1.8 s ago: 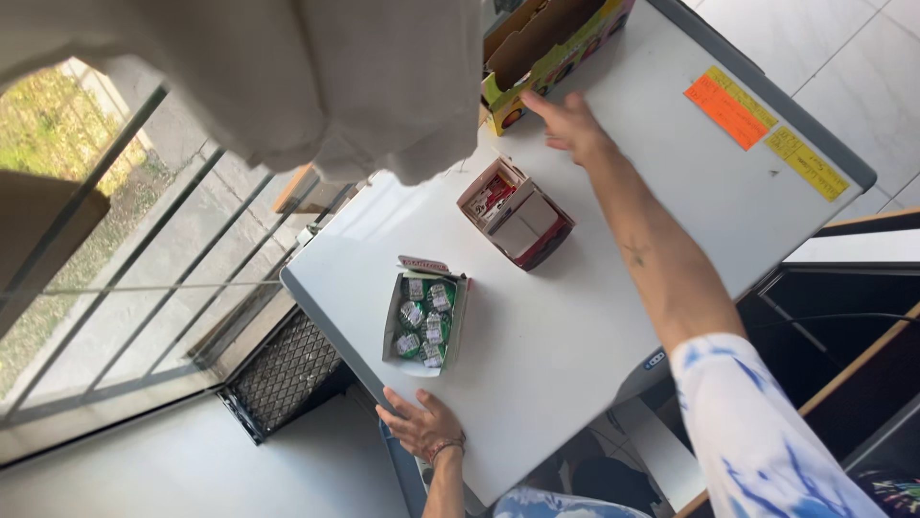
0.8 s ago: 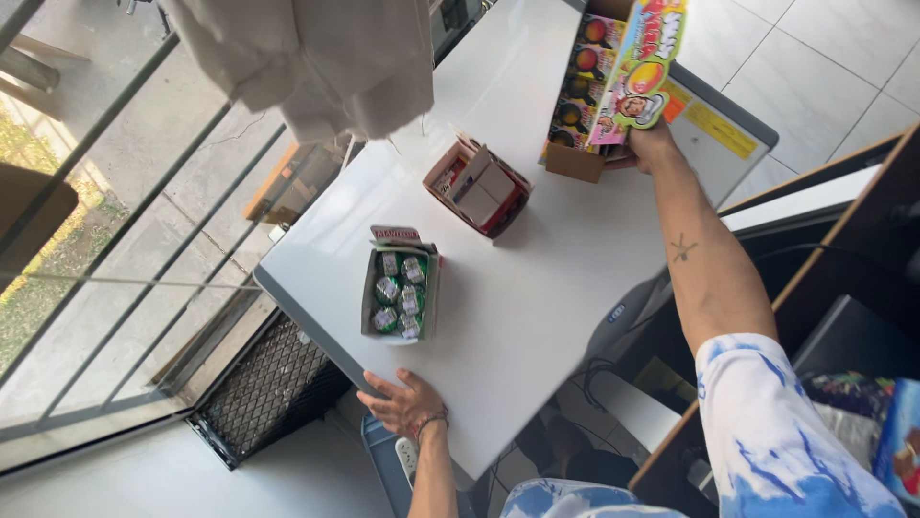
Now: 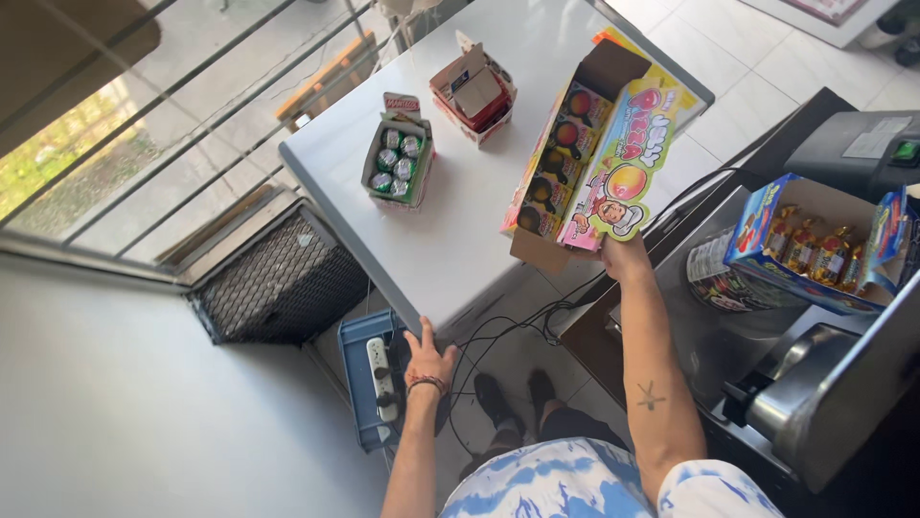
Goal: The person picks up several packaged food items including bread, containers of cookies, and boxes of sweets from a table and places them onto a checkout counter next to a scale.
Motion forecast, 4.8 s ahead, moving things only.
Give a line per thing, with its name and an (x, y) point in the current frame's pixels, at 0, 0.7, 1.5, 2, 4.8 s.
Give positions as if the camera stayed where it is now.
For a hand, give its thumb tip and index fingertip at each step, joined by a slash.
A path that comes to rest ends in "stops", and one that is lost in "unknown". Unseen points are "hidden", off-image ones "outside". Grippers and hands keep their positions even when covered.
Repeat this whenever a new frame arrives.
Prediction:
yellow Jelly Pizza display box: (592, 155) (526, 308) (609, 479) outside outside
left hand: (453, 348)/(425, 316) outside outside outside unknown
right hand: (580, 208)/(573, 203) (555, 354)/(540, 338) outside/(657, 505) outside outside

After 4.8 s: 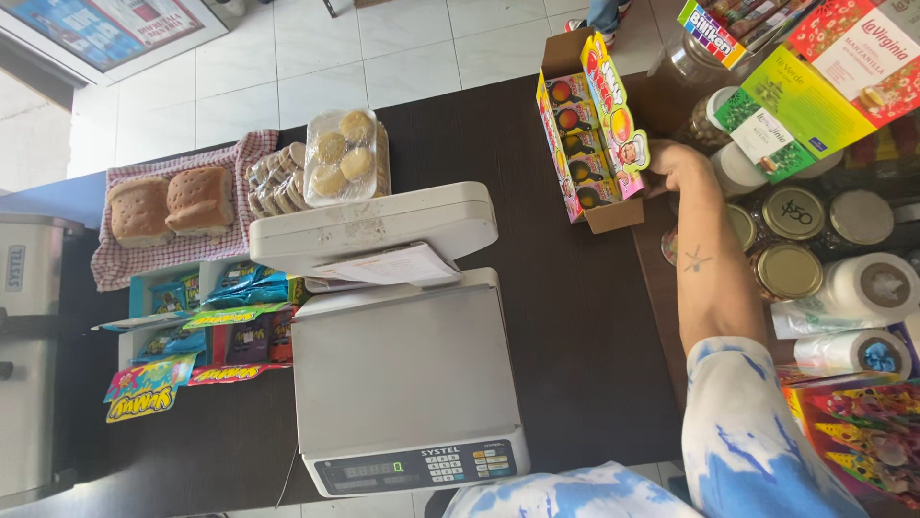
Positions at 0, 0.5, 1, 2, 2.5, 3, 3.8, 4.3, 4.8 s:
wrapped tray of round yellow cookies: (344, 155) (344, 155) (344, 155) (344, 155) (344, 155) (344, 155) (348, 161) (370, 161) (387, 158)
right hand: (623, 151)/(627, 157) (669, 160)/(677, 151) (324, 499)/(321, 490) outside outside (231, 439)/(253, 419) (334, 161)/(400, 170) (360, 169)/(403, 172) (369, 154)/(424, 150)

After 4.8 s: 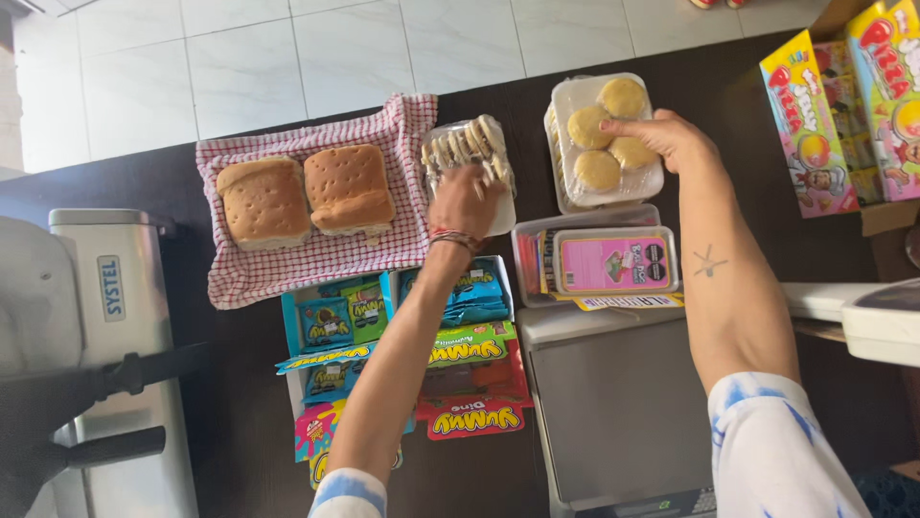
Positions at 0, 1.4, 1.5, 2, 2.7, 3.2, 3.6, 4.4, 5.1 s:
wrapped tray of filled sandwich cookies: (469, 170) (492, 158) (491, 157) (486, 159) (486, 159) (486, 159) (486, 159) (486, 159) hidden
clear plastic tub of pink packets: (597, 260) (597, 260) (597, 260) (597, 252) (596, 261) (589, 270) (594, 291) (524, 416) hidden
left hand: (499, 189)/(488, 179) (491, 224)/(465, 167) (513, 225)/(501, 189) (517, 249)/(531, 211) (525, 256)/(525, 231) (553, 265)/(536, 252) (486, 325)/(483, 289) outside outside
right hand: (593, 132)/(633, 125) (595, 141)/(653, 136) (597, 150)/(655, 147) (603, 237)/(648, 212) (602, 235)/(640, 213) (608, 243)/(642, 242) (620, 246)/(669, 210) outside outside

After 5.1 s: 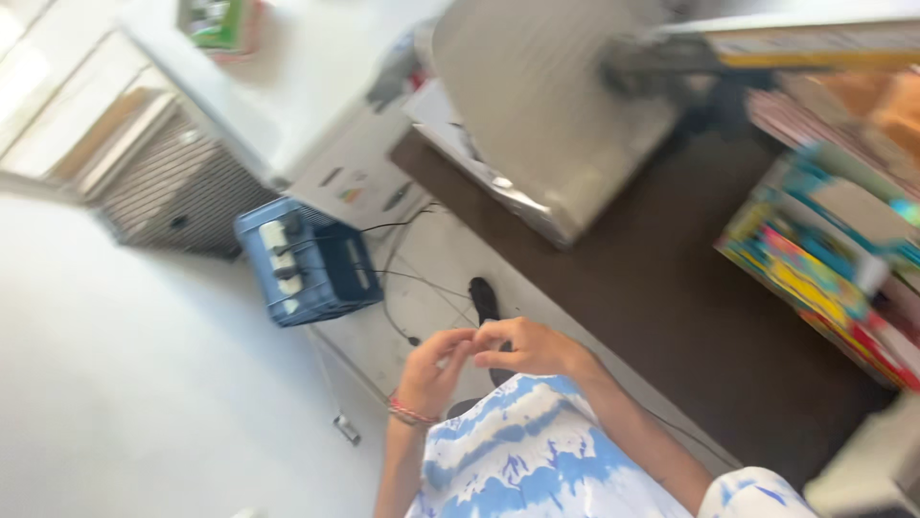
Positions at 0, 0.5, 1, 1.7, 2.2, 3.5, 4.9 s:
Mantecol box of green-wrapped sweets: (218, 22) (218, 22) (218, 22) (218, 22) (254, 11) (295, 169) outside
left hand: (465, 343)/(473, 337) (384, 251)/(377, 235) (258, 96)/(243, 84) (270, 90)/(270, 86) (273, 87)/(272, 72) (291, 220)/(288, 207) (699, 460)/(708, 451)
right hand: (475, 358)/(475, 359) (360, 241)/(372, 244) (346, 196)/(357, 205) (315, 70)/(340, 66) (312, 33)/(324, 43) (374, 153)/(369, 172) outside

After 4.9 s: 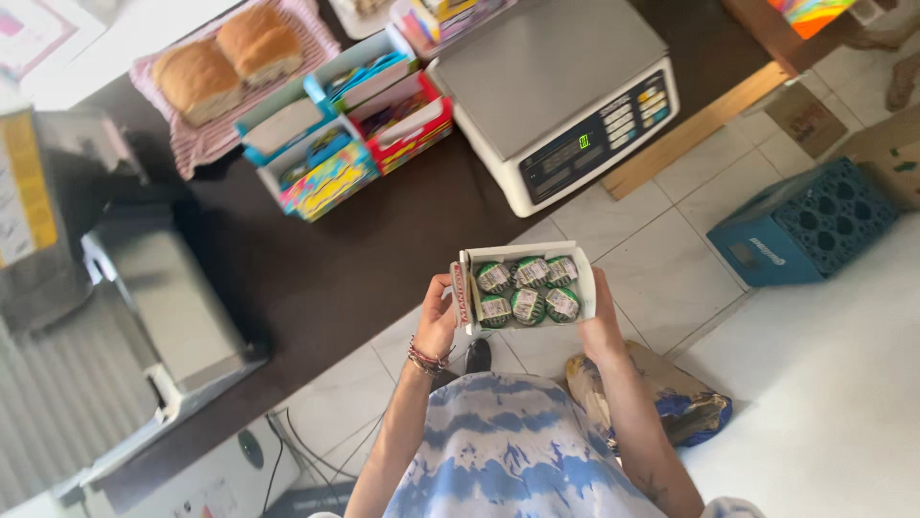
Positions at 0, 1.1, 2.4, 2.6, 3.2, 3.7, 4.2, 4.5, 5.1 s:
Mantecol box of green-wrapped sweets: (525, 289) (743, 47) outside outside outside outside (634, 1) outside outside
left hand: (467, 297)/(463, 285) (671, 82)/(656, 72) (656, 51)/(642, 54) (671, 30)/(645, 40) (675, 11)/(659, 17) (663, 30)/(651, 40) (631, 66)/(607, 74) (661, 101)/(626, 88) (660, 121)/(629, 97)
right hand: (590, 272)/(573, 280) (785, 109)/(743, 110) outside (705, 9)/(704, 12) (708, 21)/(704, 23) (725, 12)/(706, 15) (672, 66)/(662, 15) (637, 28)/outside outside

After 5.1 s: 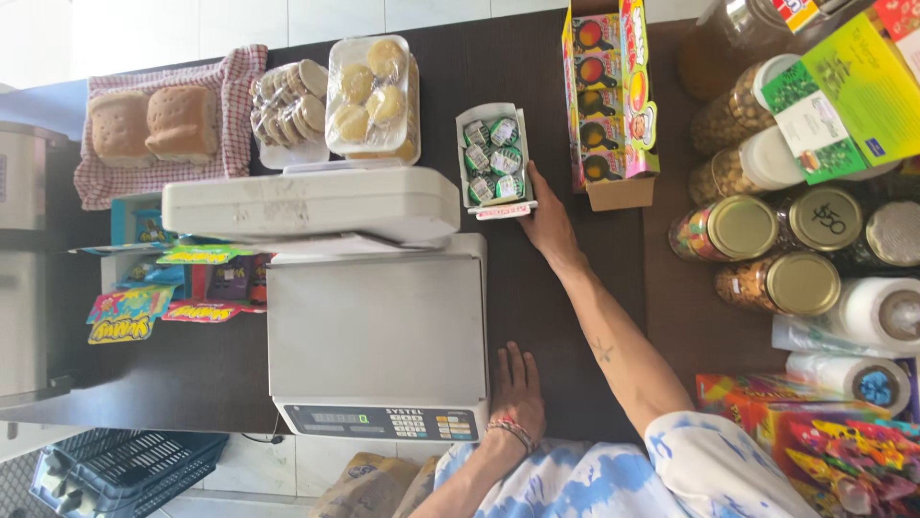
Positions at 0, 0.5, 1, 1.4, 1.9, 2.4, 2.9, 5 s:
Mantecol box of green-wrapped sweets: (493, 158) (463, 104) (466, 98) (466, 98) (466, 98) hidden hidden hidden
left hand: (540, 398)/(528, 353) (540, 395)/(532, 352) (532, 381)/(526, 344) (536, 383)/(521, 343) (513, 500)/(510, 477) outside outside unknown
right hand: (511, 208)/(530, 161) (473, 154)/(500, 107) (517, 248)/(529, 211) (515, 313)/(524, 276) (520, 445)/(522, 402) outside/(407, 488) outside outside

